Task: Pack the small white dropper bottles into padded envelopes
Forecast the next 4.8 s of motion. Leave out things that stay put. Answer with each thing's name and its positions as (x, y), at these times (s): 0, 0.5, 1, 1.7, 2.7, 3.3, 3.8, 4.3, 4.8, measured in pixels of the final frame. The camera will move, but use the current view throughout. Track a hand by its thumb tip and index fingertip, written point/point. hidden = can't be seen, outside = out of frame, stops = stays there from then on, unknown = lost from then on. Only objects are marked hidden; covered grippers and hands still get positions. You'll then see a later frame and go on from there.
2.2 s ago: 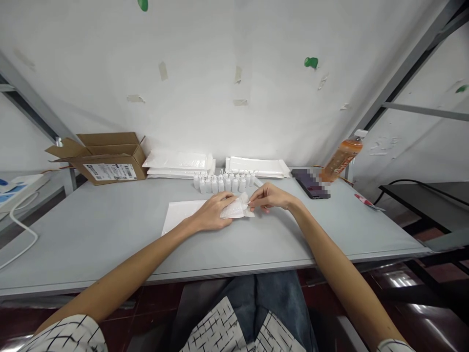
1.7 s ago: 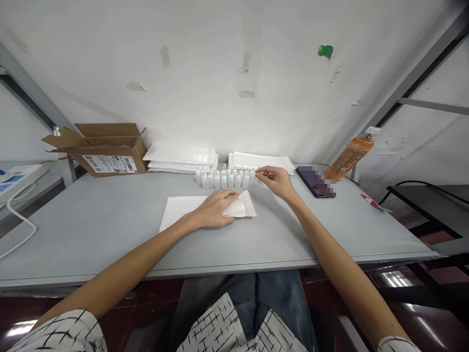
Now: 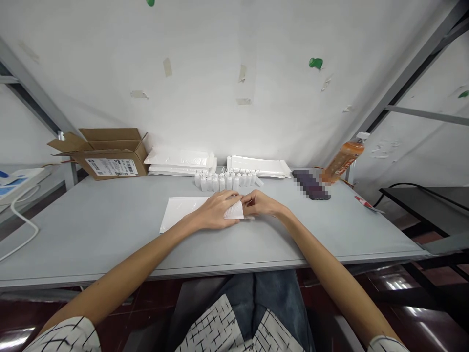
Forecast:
white padded envelope: (204, 212) (205, 212) (205, 211) (219, 205) (171, 147) (176, 157) (176, 155) stops
white padded envelope: (259, 164) (259, 164) (259, 164) (259, 164) (259, 164) (259, 164) (257, 163) (257, 147) (206, 225)
left hand: (237, 222)/(245, 201) (231, 225)/(239, 201) (229, 218)/(240, 200) (237, 218)/(246, 189) (179, 148)/(189, 142) (179, 158)/(189, 154) (181, 165)/(189, 149) (166, 163)/(173, 146) (196, 175)/(203, 174)
right hand: (242, 213)/(240, 216) (244, 210)/(238, 208) (243, 209)/(235, 208) (254, 198)/(262, 207) (279, 168)/(275, 187) (277, 168)/(274, 177) (272, 171)/(266, 168) (280, 157)/(272, 157) (218, 235)/(232, 231)

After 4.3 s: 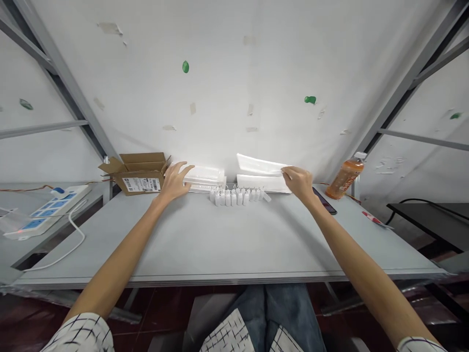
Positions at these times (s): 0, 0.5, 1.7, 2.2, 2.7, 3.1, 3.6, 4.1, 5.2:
white padded envelope: (264, 166) (221, 236) (228, 231) (223, 227) (220, 226) stops
small white dropper bottle: hidden hidden (266, 194) (266, 204) (255, 218) hidden hidden hidden hidden
small white dropper bottle: hidden hidden hidden hidden hidden (258, 197) (259, 193) (262, 206) hidden
left hand: (187, 181)/(193, 167) (213, 191)/(218, 190) (254, 246)/(256, 226) (250, 234)/(254, 217) (248, 230)/(250, 213) (247, 228)/(247, 207) stops
right hand: (285, 174)/(278, 175) (231, 245)/(244, 242) (268, 188)/(264, 188) (274, 197)/(273, 197) (256, 221)/(251, 223) (263, 196)/(261, 197) (263, 187)/(260, 189) (269, 196)/(269, 199) (268, 194)/(269, 194)

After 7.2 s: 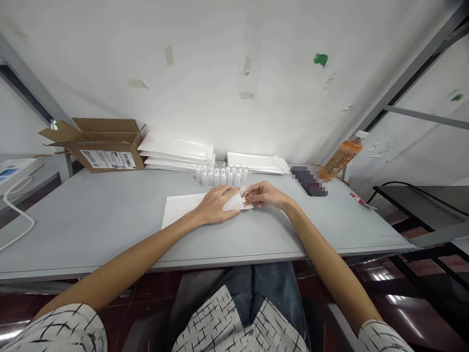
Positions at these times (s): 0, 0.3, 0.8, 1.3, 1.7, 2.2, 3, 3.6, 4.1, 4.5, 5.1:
white padded envelope: (205, 207) (204, 208) (203, 206) (210, 203) (211, 199) (214, 174) (180, 149) (176, 140) stops
white padded envelope: (257, 161) (257, 161) (257, 161) (257, 161) (257, 161) (257, 161) (257, 161) (257, 161) (257, 161) (257, 161) (262, 133)
left hand: (238, 211)/(241, 189) (236, 210)/(238, 188) (236, 210)/(239, 187) (221, 215)/(230, 192) (223, 207)/(231, 187) (220, 180)/(223, 158) (181, 154)/(175, 134) (179, 145)/(186, 136) (182, 152)/(180, 139) (181, 154)/(183, 144) (184, 174)/(190, 169)
right hand: (246, 200)/(245, 201) (242, 205)/(240, 203) (238, 200)/(235, 199) (243, 205)/(238, 204) (247, 195)/(242, 192) (268, 171)/(267, 172) (265, 175)/(263, 179) (264, 176)/(263, 183) (266, 176)/(264, 178) (265, 169)/(260, 161) (274, 149)/(270, 152)

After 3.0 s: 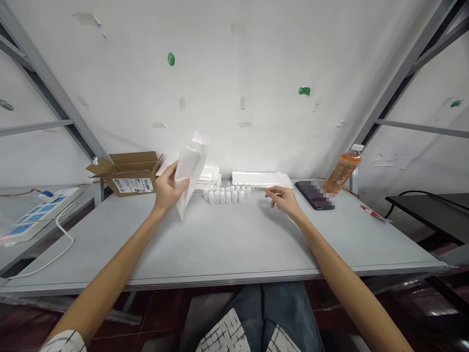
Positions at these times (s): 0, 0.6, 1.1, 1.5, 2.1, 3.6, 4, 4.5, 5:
white padded envelope: (262, 179) (262, 179) (262, 179) (261, 178) (262, 153) (232, 224) (227, 219) stops
small white dropper bottle: hidden hidden hidden hidden hidden (249, 192) (264, 205) hidden hidden
left hand: (191, 178)/(186, 161) (190, 168)/(196, 161) (192, 175)/(191, 163) (192, 176)/(193, 168) (194, 194)/(199, 189) (248, 237)/(246, 219) (243, 225)/(244, 210) (240, 228)/(243, 210) (239, 227)/(242, 213)
right hand: (267, 191)/(266, 195) (265, 193)/(265, 199) (269, 192)/(267, 194) (268, 185)/(264, 178) (275, 166)/(271, 169) (253, 187)/(255, 190) (268, 199)/(270, 202) (258, 211)/(254, 212) (249, 185)/(249, 184)

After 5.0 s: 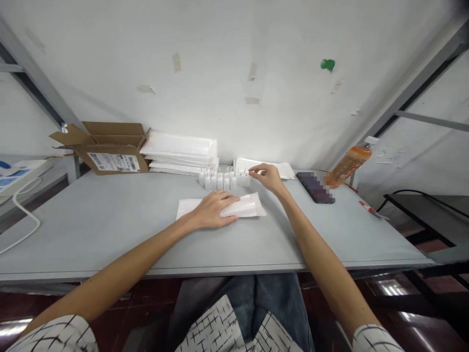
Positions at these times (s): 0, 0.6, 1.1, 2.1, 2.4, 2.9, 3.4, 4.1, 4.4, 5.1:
white padded envelope: (221, 208) (219, 208) (220, 209) (221, 209) (220, 209) (219, 209) (218, 211) (226, 199) (244, 189) (214, 200)
small white dropper bottle: (247, 179) (259, 195) hidden hidden hidden hidden hidden hidden hidden hidden
small white dropper bottle: hidden hidden hidden (246, 178) (267, 195) hidden hidden hidden hidden hidden
left hand: (237, 217)/(240, 202) (237, 215)/(240, 200) (238, 216)/(240, 201) (238, 221)/(240, 203) (237, 218)/(239, 202) (237, 218)/(240, 203) (238, 219)/(242, 203) (230, 209)/(238, 193) (240, 198)/(248, 177) (209, 211)/(223, 184)
right hand: (250, 172)/(249, 171) (264, 189)/(264, 190) (257, 203)/(255, 201) (255, 172)/(254, 175) (273, 187)/(275, 190) (255, 209)/(251, 210) (251, 206)/(246, 207) (269, 185)/(268, 196) (292, 170)/(279, 187) (273, 183)/(268, 197)

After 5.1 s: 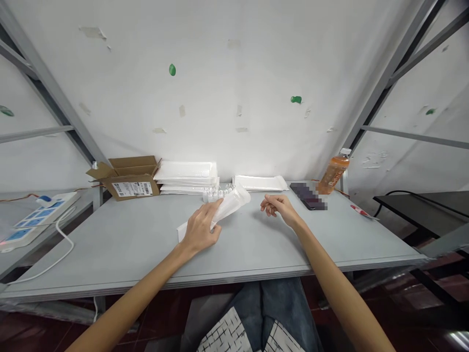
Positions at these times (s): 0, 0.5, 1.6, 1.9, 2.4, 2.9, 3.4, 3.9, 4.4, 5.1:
white padded envelope: (216, 212) (177, 215) (170, 201) stops
white padded envelope: (260, 183) (260, 183) (260, 183) (259, 182) (263, 157) (230, 225) (231, 228) (226, 229) (222, 221) (218, 223)
small white dropper bottle: hidden hidden hidden hidden hidden hidden hidden (239, 194) (261, 207) hidden
left hand: (213, 224)/(224, 199) (170, 217)/(181, 208) (176, 207)/(178, 193) (183, 209)/(187, 195) (181, 205)/(186, 193) (214, 204)/(220, 203) (246, 240)/(247, 222) (245, 246)/(248, 224) (239, 223)/(244, 211) (238, 226)/(240, 212)
right hand: (265, 195)/(263, 208) (264, 197)/(263, 209) (272, 189)/(265, 181) (270, 189)/(265, 189) (279, 172)/(274, 173) (251, 224)/(246, 231) (245, 193)/(242, 192) (244, 187)/(245, 190) (264, 204)/(265, 207) (252, 207)/(251, 209)

